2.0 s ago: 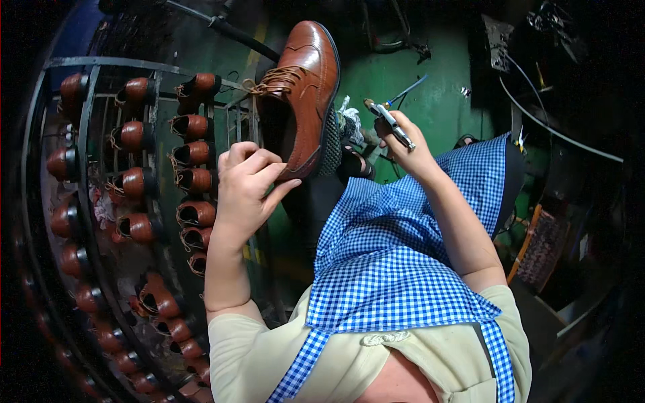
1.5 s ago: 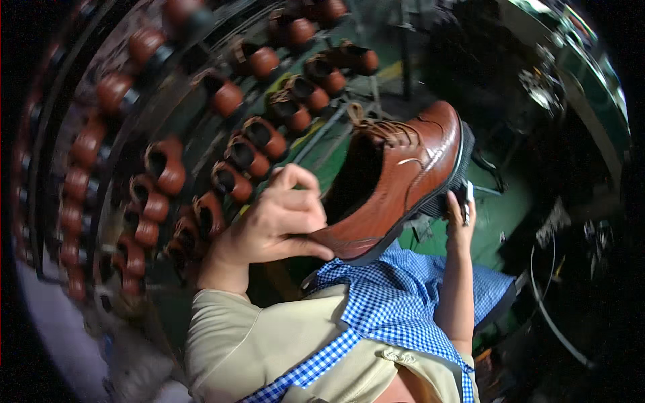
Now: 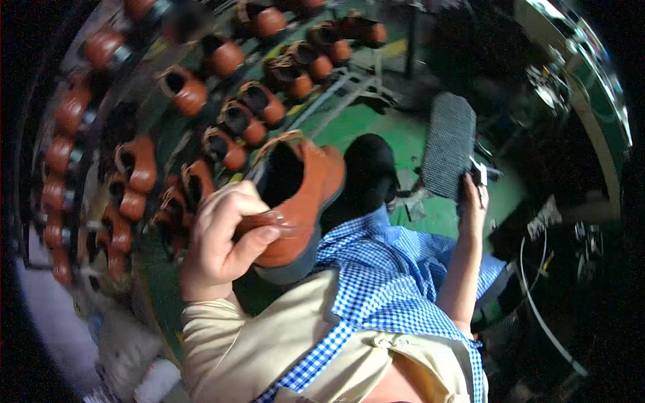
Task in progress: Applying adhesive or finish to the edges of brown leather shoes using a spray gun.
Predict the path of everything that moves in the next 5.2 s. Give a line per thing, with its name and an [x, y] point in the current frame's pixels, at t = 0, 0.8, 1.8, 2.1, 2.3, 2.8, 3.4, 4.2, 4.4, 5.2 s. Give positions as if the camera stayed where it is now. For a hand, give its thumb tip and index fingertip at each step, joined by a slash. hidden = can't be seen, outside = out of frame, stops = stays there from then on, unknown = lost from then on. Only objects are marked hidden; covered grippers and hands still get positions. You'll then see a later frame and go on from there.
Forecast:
brown leather lace-up shoe: [294, 201] [467, 135] [448, 129] [446, 130] [448, 132] [457, 139] [479, 153] [475, 139] [459, 130] [459, 129]
silver spray gun with blue hose: [480, 183] [424, 197] [462, 212] [461, 211] [462, 219] [458, 244] [467, 262] [511, 184] [505, 174] [500, 178]
left hand: [282, 232]/[263, 217] [387, 191]/[425, 196] [374, 191]/[413, 204] [375, 192]/[412, 204] [377, 197]/[416, 208] [399, 194]/[434, 209] [453, 200]/[474, 203] [510, 125]/[510, 102] [505, 109]/[497, 81] [369, 182]/[385, 123]
right hand: [467, 174]/[467, 165] [421, 204]/[429, 197] [450, 210]/[459, 206] [449, 210]/[458, 205] [452, 217]/[457, 221] [448, 245]/[454, 246] [455, 260]/[466, 258] [503, 175]/[504, 177] [497, 163]/[493, 175] [491, 169]/[492, 171]

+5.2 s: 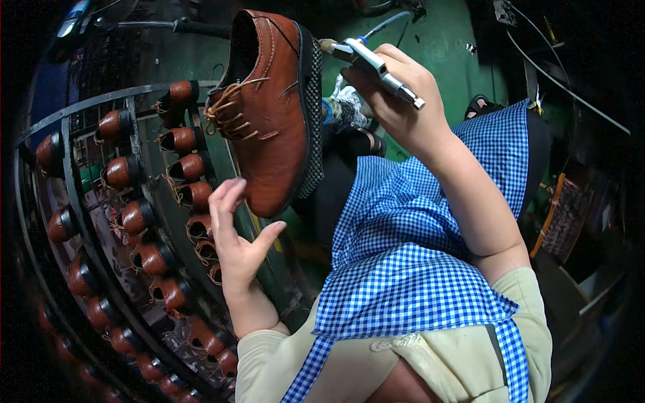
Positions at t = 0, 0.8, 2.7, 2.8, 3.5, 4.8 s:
brown leather lace-up shoe: [268, 113] [268, 115] [291, 128] [294, 126] [318, 66] [266, 122]
silver spray gun with blue hose: [373, 68] [352, 68] [433, 205] [434, 201] [428, 77] [354, 114]
left hand: [279, 223]/[238, 182] [279, 226]/[257, 197] [331, 193]/[348, 162] [336, 189]/[352, 157] [354, 51]/[327, 30] [274, 21]/[244, 33]
right hand: [348, 79]/[357, 76] [330, 77]/[339, 73] [427, 210]/[437, 197] [429, 207]/[439, 195] [400, 92]/[412, 87] [335, 129]/[350, 122]

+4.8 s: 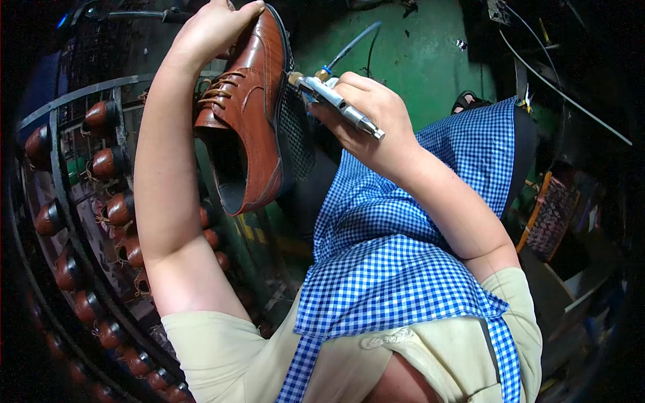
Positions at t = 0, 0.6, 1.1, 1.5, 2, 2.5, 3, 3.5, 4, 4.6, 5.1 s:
brown leather lace-up shoe: [247, 111] [244, 112] [246, 105] [251, 94] [265, 113] [241, 134] [258, 148] [257, 148] [256, 147] [256, 145] [243, 163]
silver spray gun with blue hose: [335, 101] [327, 152] [406, 98] [381, 100] [359, 104] [387, 93] [345, 111] [338, 108] [333, 112] [352, 59] [381, 78]
left hand: [258, 9]/[228, 21] [254, 3]/[224, 21] [184, 27]/[187, 34] [256, 158]/[245, 145] [228, 93]/[234, 89] [220, 159]/[219, 134] [245, 172]/[250, 147] [250, 176]/[244, 155] [250, 179]/[245, 158] [246, 186]/[233, 172] [244, 206]/[227, 191]
right hand: [315, 115]/[330, 109] [315, 160]/[324, 150] [390, 103]/[397, 98] [376, 111]/[378, 98] [360, 112]/[361, 99] [364, 113]/[372, 109] [330, 127]/[337, 120] [321, 122]/[330, 114] [314, 128]/[323, 115] [330, 71]/[337, 66] [362, 90]/[357, 85]

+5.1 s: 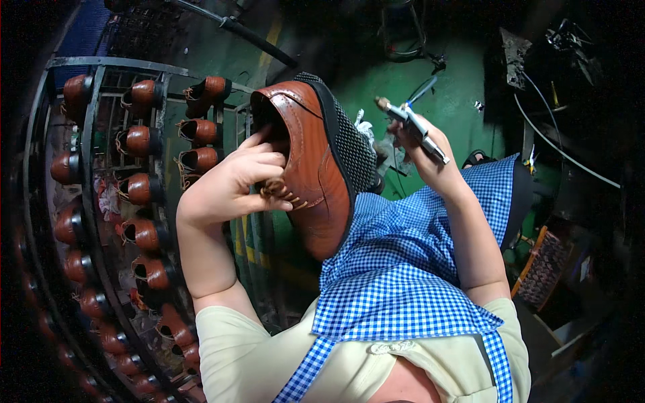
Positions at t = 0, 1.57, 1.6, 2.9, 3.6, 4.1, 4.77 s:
brown leather lace-up shoe: [307, 166] [177, 228] [178, 230] [158, 280] stops
brown leather lace-up shoe: [174, 324] [174, 324] [174, 324] [164, 281] [190, 215] [307, 119] [332, 119]
silver spray gun with blue hose: [415, 128] [475, 85] [474, 86] [446, 102] [427, 120] [424, 139] [411, 145]
left hand: [284, 209]/[273, 191] [157, 235]/[159, 226] [154, 235]/[155, 225] [169, 262]/[159, 266] [275, 252]/[228, 240] [330, 179]/[314, 163] [352, 184]/[336, 173]
right hand: [399, 135]/[395, 130] [465, 90]/[460, 77] [465, 90]/[459, 78] [436, 105]/[433, 88] [407, 129]/[411, 108] [407, 159]/[407, 136] [398, 150]/[407, 140]

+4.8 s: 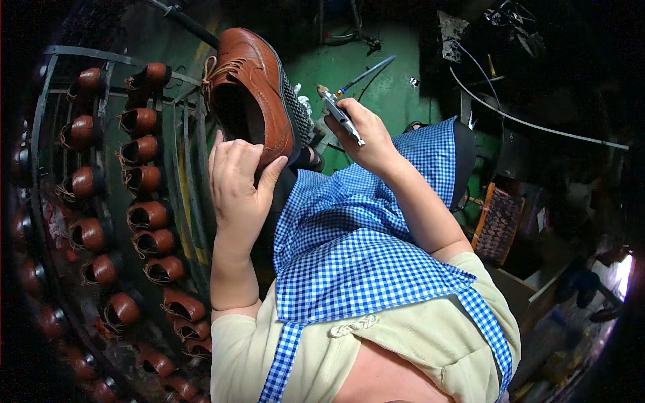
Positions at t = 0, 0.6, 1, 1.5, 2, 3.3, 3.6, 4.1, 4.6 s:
brown leather lace-up shoe: [252, 98] [256, 95] [256, 95] [248, 101] [249, 102] [251, 106] [256, 104] [265, 105] [285, 93]
silver spray gun with blue hose: [341, 116] [339, 119] [345, 126] [313, 140] [345, 144] [348, 153] [358, 163] [374, 169] [386, 141]
left hand: [283, 161]/[265, 153] [336, 172]/[358, 153] [329, 177]/[337, 156] [249, 180]/[238, 162] [254, 188]/[249, 166] [237, 192]/[254, 169] [246, 183]/[268, 160] [270, 161]/[279, 147] [303, 109]/[303, 93]
right hand: [327, 123]/[335, 112] [336, 129]/[346, 109] [340, 140]/[344, 118] [325, 150]/[322, 141] [330, 160]/[338, 153] [332, 166]/[338, 156] [341, 177]/[349, 165] [358, 184]/[371, 167] [367, 149]/[380, 139]

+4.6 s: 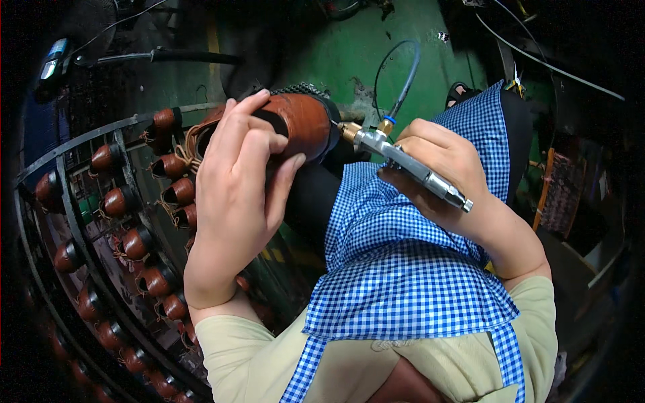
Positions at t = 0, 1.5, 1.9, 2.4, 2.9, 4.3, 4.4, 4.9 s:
brown leather lace-up shoe: [274, 126] [239, 137] [243, 134] [243, 145] [253, 150] [240, 124] [237, 121] [269, 124]
silver spray gun with blue hose: [403, 162] [313, 136] [321, 148] [339, 160] [375, 181] [392, 75] [382, 65] [329, 70]
left hand: [290, 154]/[278, 144] [185, 171]/[183, 159] [238, 217]/[233, 202] [266, 228]/[258, 212] [278, 218]/[277, 192] [311, 78]/[279, 55] [303, 64]/[270, 51] [262, 38]/[228, 40]
right hand: [381, 176]/[395, 162] [302, 144]/[307, 135] [312, 157]/[317, 147] [330, 171]/[334, 159] [366, 197]/[371, 178] [370, 96]/[377, 89] [356, 85]/[364, 77] [308, 87]/[322, 82]

